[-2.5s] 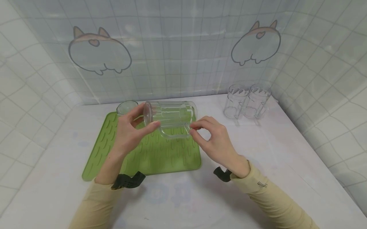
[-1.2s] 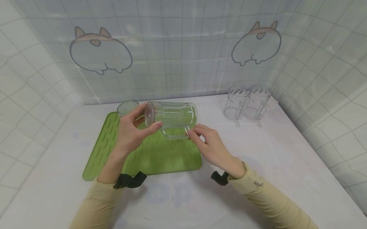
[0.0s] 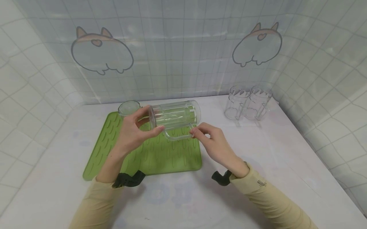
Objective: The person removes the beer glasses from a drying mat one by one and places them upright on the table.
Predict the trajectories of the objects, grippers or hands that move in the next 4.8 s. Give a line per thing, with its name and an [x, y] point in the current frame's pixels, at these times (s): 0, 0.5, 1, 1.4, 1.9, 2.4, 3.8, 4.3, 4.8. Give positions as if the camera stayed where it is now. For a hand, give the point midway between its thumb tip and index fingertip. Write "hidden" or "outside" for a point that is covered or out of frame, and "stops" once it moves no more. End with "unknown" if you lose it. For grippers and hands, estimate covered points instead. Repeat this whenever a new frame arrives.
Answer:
clear glass beer mug: [175, 116] [176, 115] [178, 115] [178, 115] [178, 116] [179, 117] [181, 121] stops
left hand: [154, 119] [155, 120] [157, 122] [157, 123] [158, 123] [160, 125] [170, 136] [172, 137] [172, 138]
right hand: [188, 133] [189, 131] [191, 127] [191, 126] [191, 125] [192, 125] [189, 130] [187, 132] [186, 134]

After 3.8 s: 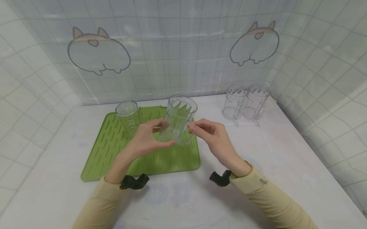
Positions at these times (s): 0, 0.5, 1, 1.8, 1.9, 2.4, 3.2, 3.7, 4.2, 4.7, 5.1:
clear glass beer mug: [178, 120] [177, 121] [177, 122] [175, 121] [175, 121] [176, 121] [179, 122] [181, 122] [185, 121] [194, 122] [202, 121]
left hand: [167, 135] [169, 136] [169, 137] [169, 137] [169, 137] [169, 137] [171, 135] [170, 136] [166, 136] [145, 123] [115, 110]
right hand: [185, 129] [183, 130] [182, 133] [181, 134] [181, 133] [181, 133] [184, 134] [184, 136] [188, 135] [197, 134] [206, 131]

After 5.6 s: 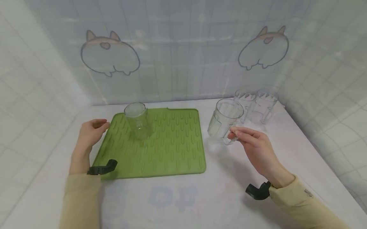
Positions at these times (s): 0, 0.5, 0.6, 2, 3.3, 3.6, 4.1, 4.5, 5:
clear glass beer mug: [224, 120] [251, 121] [255, 121] [278, 128] stops
left hand: [100, 121] [99, 130] stops
right hand: [229, 132] [257, 133] [261, 133] [289, 133] [287, 133] [292, 133] [302, 134] [273, 136] [236, 138]

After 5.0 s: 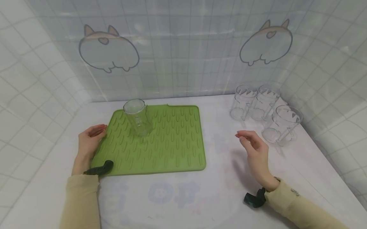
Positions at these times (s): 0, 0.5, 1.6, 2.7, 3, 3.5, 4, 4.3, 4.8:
right hand: [236, 135] [212, 135] [164, 138] [140, 131] [134, 126] [131, 123] [130, 123] [131, 124] [131, 129]

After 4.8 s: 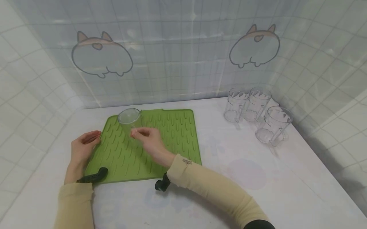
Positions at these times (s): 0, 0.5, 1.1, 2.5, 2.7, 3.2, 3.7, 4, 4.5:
clear glass beer mug: [132, 125] [144, 125] [156, 125] [188, 124] [191, 124] [194, 125] [197, 126] stops
right hand: [125, 133] [136, 131] [150, 132] [184, 131] [186, 132] [190, 132] [192, 134] stops

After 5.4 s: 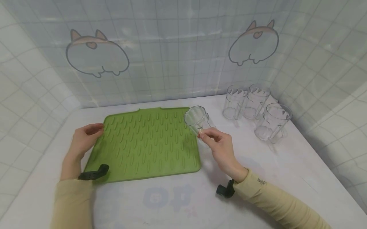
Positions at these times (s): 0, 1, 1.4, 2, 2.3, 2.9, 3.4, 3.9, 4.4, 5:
clear glass beer mug: [201, 123] [201, 122] [200, 122] [200, 123] [198, 124] [195, 128] [193, 131] [191, 135] [190, 135] [186, 131]
left hand: [96, 128] [135, 120] [151, 124] [163, 129] [169, 131] [174, 131] [176, 133] [176, 135] [174, 134] [169, 130]
right hand: [194, 135] [195, 135] [194, 136] [194, 137] [193, 139] [189, 144] [187, 149] [183, 154] [181, 154] [187, 145]

